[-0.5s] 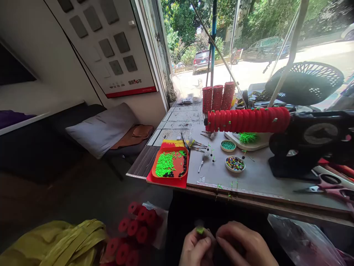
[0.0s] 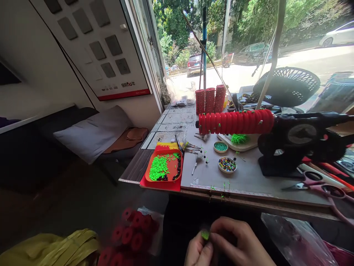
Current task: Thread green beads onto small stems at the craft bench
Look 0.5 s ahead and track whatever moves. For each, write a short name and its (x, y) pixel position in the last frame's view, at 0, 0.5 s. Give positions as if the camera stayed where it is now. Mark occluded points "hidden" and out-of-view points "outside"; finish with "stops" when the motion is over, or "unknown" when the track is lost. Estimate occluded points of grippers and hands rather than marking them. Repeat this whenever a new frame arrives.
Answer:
bundle of small stems with green beads: (205, 234) (198, 229)

